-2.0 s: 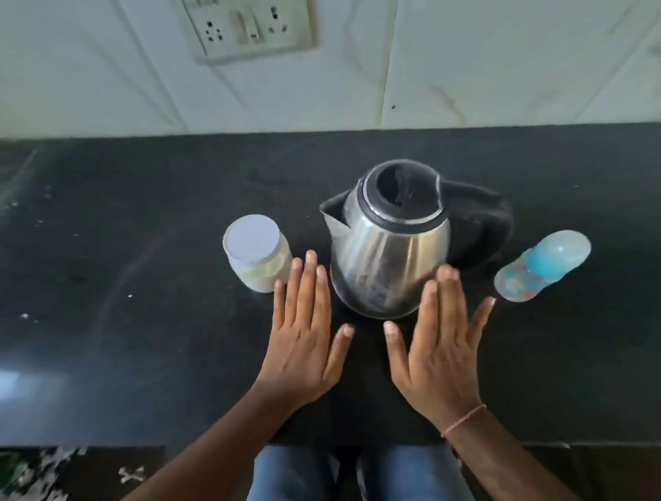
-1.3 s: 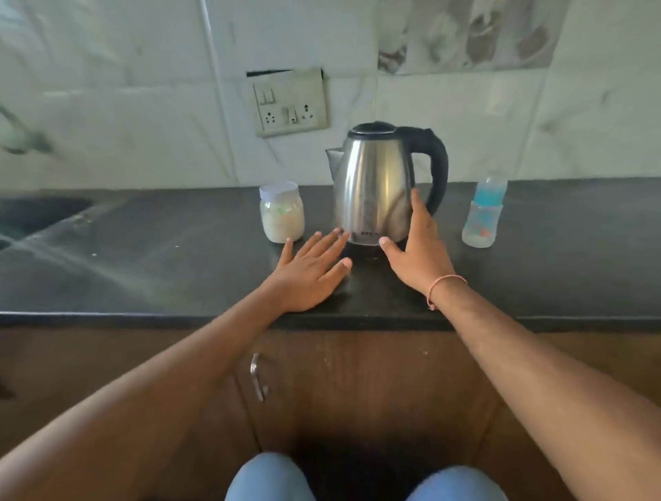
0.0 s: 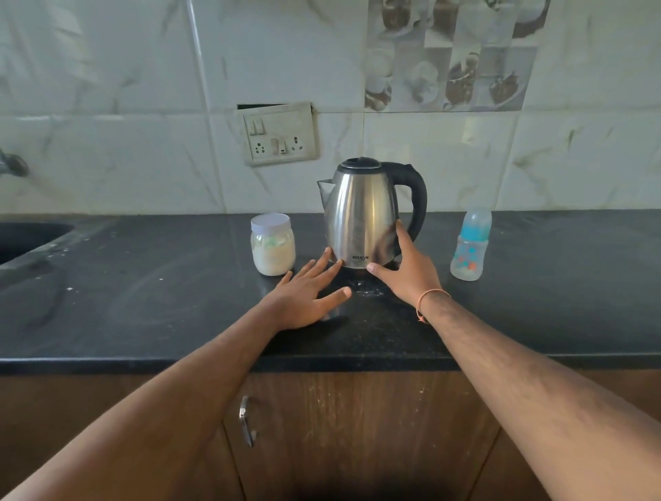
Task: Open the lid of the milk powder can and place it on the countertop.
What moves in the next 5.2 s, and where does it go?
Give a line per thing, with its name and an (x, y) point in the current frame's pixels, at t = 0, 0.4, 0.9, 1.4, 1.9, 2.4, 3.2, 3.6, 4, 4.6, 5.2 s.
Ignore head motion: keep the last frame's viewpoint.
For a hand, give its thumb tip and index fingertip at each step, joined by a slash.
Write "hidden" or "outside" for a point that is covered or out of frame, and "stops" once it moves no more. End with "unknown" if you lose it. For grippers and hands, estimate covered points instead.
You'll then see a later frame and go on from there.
clear jar of milk powder: (273, 250) (273, 250) (300, 261) (349, 280) stops
pale lavender jar lid: (271, 222) (271, 222) (296, 234) (345, 252) (341, 250) (349, 253) (350, 254) (351, 254) (352, 254) (351, 255) (352, 243)
left hand: (349, 291)/(341, 258) (300, 258)/(230, 225) (328, 277)/(297, 250) (387, 298)/(349, 265) (377, 311)/(345, 272) (380, 311)/(355, 270) (380, 308)/(351, 271) (380, 309)/(351, 270) (379, 309)/(348, 269) (379, 308)/(349, 269) (380, 309)/(353, 273)
right hand: (366, 265)/(397, 221) (376, 260)/(404, 228) (378, 255)/(399, 230) (360, 241)/(362, 221) (321, 265)/(367, 253) (354, 276)/(327, 247) (347, 262)/(331, 244) (347, 267)/(317, 221) (337, 271)/(318, 216) (343, 268)/(326, 228) (354, 263)/(333, 231)

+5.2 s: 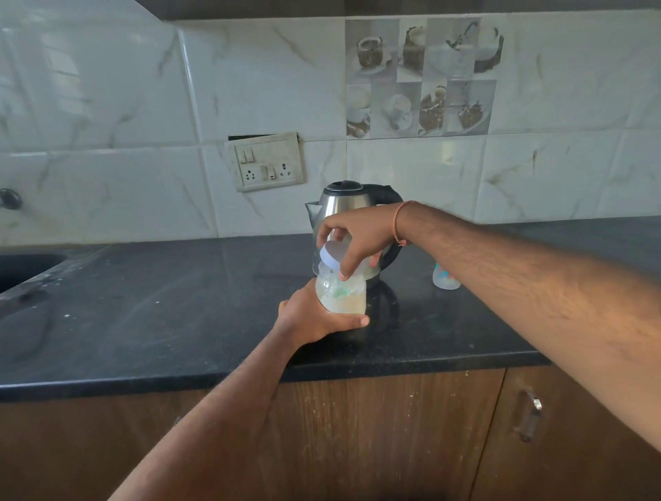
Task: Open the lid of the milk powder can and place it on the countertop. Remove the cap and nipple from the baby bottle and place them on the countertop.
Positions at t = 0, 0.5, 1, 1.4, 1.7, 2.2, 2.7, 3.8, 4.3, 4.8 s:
clear jar of milk powder: (342, 292) (342, 290) (343, 290) (342, 289) (342, 288) (336, 287) (297, 286) (247, 289) stops
pale lavender jar lid: (336, 254) (425, 295) (490, 294) (492, 285) stops
patterned baby bottle: (445, 278) (445, 278) (445, 278) (445, 278) (457, 262) (392, 294) (393, 303) (377, 300) (361, 290) (364, 290)
clear bottle cap: (454, 233) (454, 233) (454, 233) (454, 233) (451, 234) (380, 254) (366, 258) (356, 259) (356, 258) (381, 210)
bottle nipple with teal ring: (453, 243) (453, 243) (453, 243) (453, 243) (451, 244) (382, 268) (372, 273) (361, 273) stops
small green scoop: hidden (339, 283) (339, 282) (339, 281) (340, 281) (334, 278) (293, 276) (242, 274) stops
left hand: (367, 317)/(341, 286) (369, 318)/(343, 284) (370, 318)/(344, 284) (371, 317)/(343, 283) (370, 316)/(343, 282) (366, 316)/(334, 274) (328, 310)/(289, 280) (367, 283)/(341, 265) (375, 312)/(361, 299) (375, 315)/(359, 298)
right hand: (341, 275)/(321, 247) (411, 316)/(419, 275) (471, 307)/(489, 274) (451, 274)/(479, 248) (425, 266)/(449, 258) (362, 296)/(383, 267) (356, 309)/(372, 286) (352, 324)/(366, 269) (345, 268)/(357, 251) (375, 214)/(372, 210)

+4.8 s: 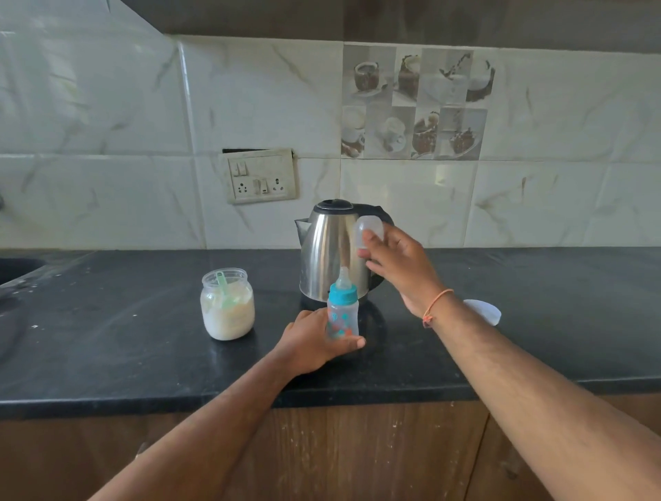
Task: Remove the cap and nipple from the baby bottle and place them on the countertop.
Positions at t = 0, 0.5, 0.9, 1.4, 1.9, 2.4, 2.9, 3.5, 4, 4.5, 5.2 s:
clear bottle cap: (369, 231) (429, 275) (418, 290) stops
right hand: (363, 235)/(361, 230) (424, 286)/(424, 260) (414, 305)/(421, 295) (332, 294)/(346, 276) (333, 298)/(341, 273) (344, 298)/(357, 264) (334, 301)/(349, 265) (346, 300)/(353, 264) (337, 298)/(351, 265) stops

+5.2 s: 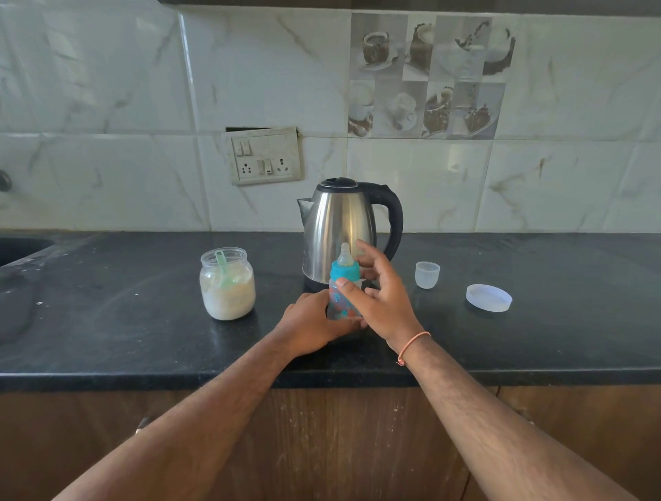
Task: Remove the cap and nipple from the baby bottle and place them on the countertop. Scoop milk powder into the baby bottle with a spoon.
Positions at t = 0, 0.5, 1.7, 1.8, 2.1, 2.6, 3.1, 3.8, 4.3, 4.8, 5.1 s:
clear jar of milk powder: (227, 286) (227, 286) (227, 286) (227, 286) (227, 286) (227, 286) (227, 286) (227, 286) (239, 280) (265, 279) (263, 284)
bottle nipple with teal ring: (345, 269) (345, 269) (439, 242) (436, 245) (428, 255) (426, 264) stops
small green scoop: (223, 271) (223, 271) (223, 271) (223, 271) (223, 271) (223, 271) (223, 271) (232, 269) (237, 268) (271, 274) (268, 279)
left hand: (364, 319)/(353, 303) (365, 319)/(350, 304) (365, 320)/(347, 300) (364, 320)/(347, 301) (364, 321)/(346, 301) (364, 321)/(346, 300) (367, 320)/(347, 309) (294, 304)/(242, 246) (274, 287)/(235, 269) (295, 306)/(269, 259) (295, 311)/(272, 261)
right hand: (340, 279)/(355, 245) (350, 277)/(358, 244) (432, 243)/(444, 227) (426, 245)/(439, 230) (415, 259)/(428, 241) (410, 269)/(425, 251) (344, 299)/(354, 270) (329, 317)/(347, 276) (356, 270)/(364, 251) (278, 261)/(286, 267) (263, 263)/(278, 272)

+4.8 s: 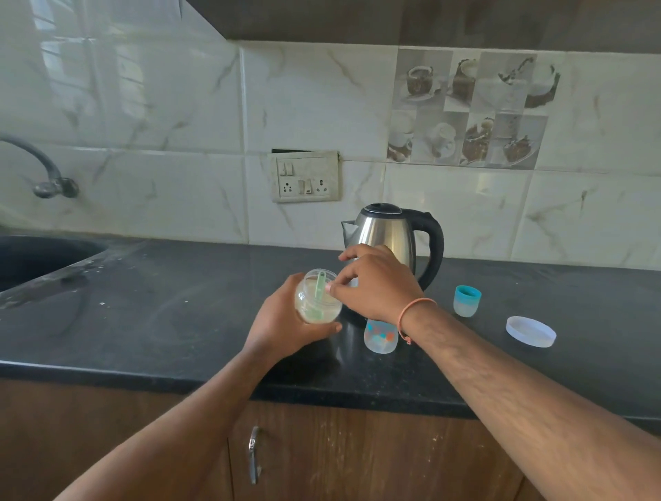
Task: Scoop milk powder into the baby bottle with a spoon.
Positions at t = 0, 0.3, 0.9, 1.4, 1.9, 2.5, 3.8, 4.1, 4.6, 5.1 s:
small green scoop: (319, 293) (317, 299) (323, 285) (318, 296) (323, 283) (315, 287) (397, 272) (400, 280) (392, 288) (387, 263)
left hand: (340, 326)/(316, 278) (340, 331)/(320, 280) (341, 325)/(315, 276) (340, 324)/(315, 276) (341, 324)/(313, 275) (341, 323)/(313, 276) (338, 318)/(305, 284) stops
right hand: (328, 281)/(333, 288) (313, 283)/(326, 292) (329, 282)/(330, 281) (318, 291)/(321, 292) (329, 270)/(332, 283) (318, 277)/(320, 284) (417, 258)/(410, 268) (415, 264)/(413, 278) (402, 283)/(404, 284) (405, 245)/(398, 258)

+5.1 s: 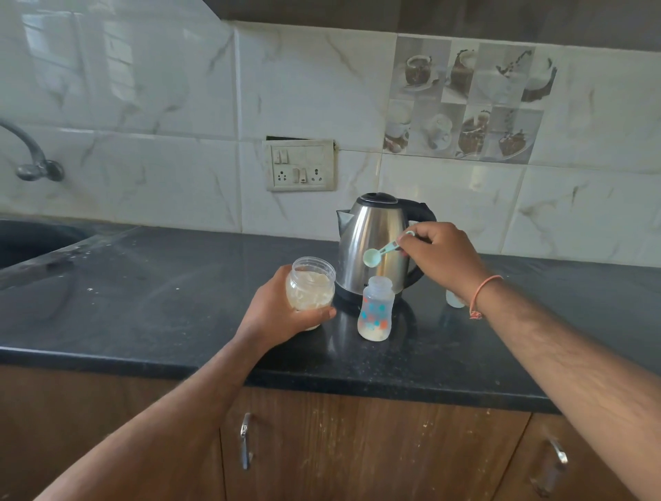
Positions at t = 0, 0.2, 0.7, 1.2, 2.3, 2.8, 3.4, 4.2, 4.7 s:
clear jar of milk powder: (311, 291) (312, 289) (310, 291) (314, 289) (310, 291) (310, 291) (311, 290) (309, 290) (288, 284)
small green scoop: (382, 251) (340, 259) (309, 277) (309, 280) (395, 266) (386, 278) (389, 273) (311, 285) (291, 273)
left hand: (333, 310)/(302, 269) (335, 313)/(306, 269) (335, 312)/(310, 267) (337, 314)/(311, 265) (333, 309)/(303, 270) (334, 309)/(304, 271) (333, 310)/(303, 271) (333, 309)/(304, 273) (318, 293)/(278, 271)
right hand: (401, 234)/(394, 247) (356, 241)/(351, 253) (309, 269)/(321, 282) (315, 265)/(320, 279) (410, 249)/(408, 268) (398, 268)/(403, 276) (400, 260)/(402, 269) (338, 240)/(337, 230) (366, 327)/(383, 293)

